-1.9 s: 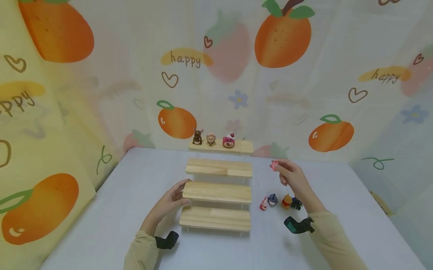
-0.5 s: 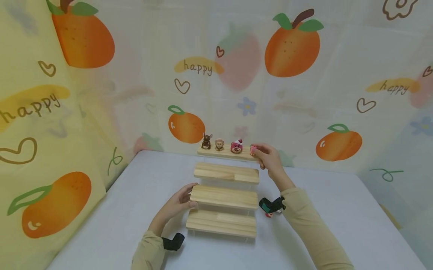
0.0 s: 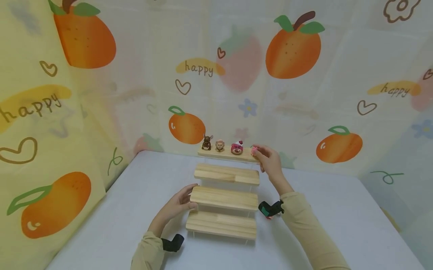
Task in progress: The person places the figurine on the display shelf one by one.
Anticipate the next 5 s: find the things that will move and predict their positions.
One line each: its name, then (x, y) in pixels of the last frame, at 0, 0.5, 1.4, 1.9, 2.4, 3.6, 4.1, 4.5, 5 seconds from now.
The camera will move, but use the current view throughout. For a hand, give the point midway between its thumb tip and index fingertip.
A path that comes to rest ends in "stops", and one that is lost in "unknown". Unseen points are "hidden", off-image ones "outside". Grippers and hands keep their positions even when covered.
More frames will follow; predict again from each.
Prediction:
pink Piglet figurine: (271, 212) (271, 212) (271, 212) (271, 212) (271, 212) (275, 204) (271, 187) (256, 176) (233, 168)
right hand: (249, 147) (257, 146) (276, 175) (267, 195) (266, 208) (269, 198) (268, 183) (252, 171) (229, 163)

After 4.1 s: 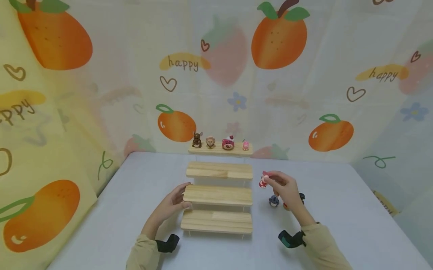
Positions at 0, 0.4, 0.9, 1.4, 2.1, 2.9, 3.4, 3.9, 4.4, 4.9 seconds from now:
pink Piglet figurine: (264, 181) (248, 172) (224, 165) (203, 165) (198, 165) stops
right hand: (261, 177) (243, 167) (219, 160) (199, 160) (191, 160) (190, 160) (194, 164) (250, 170) (263, 188) (265, 198)

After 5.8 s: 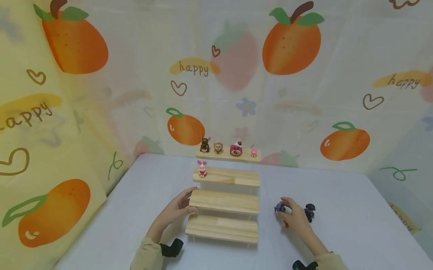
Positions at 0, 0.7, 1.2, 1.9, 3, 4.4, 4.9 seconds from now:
blue Eeyore figurine: (280, 208) (268, 185) (240, 178) (217, 173) stops
right hand: (274, 204) (267, 186) (238, 177) (213, 172) (211, 169) (262, 187) (291, 200)

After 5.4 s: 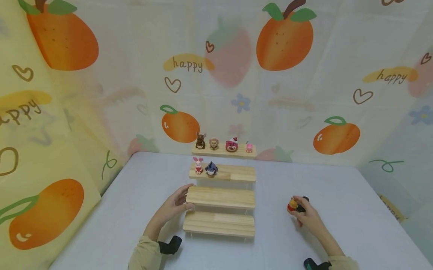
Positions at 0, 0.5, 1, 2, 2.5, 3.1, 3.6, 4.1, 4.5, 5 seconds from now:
Winnie the Pooh figurine: (292, 205) (292, 209) (291, 208) (265, 174) (244, 167) (231, 168) stops
right hand: (288, 203) (287, 202) (286, 203) (263, 171) (241, 162) (227, 163) (226, 163) (231, 167) (242, 171) (275, 182)

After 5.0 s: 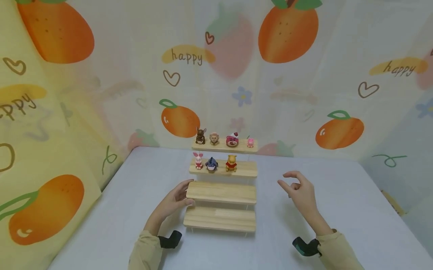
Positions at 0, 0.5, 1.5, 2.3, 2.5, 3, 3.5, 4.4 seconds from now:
dark blue figurine with black cap: (303, 201) (303, 200) (303, 202) (293, 197) (290, 194) (283, 184) (265, 172) (250, 165)
right hand: (276, 178) (298, 192) (300, 196) (289, 190) (286, 187) (279, 179) (262, 166) (246, 158)

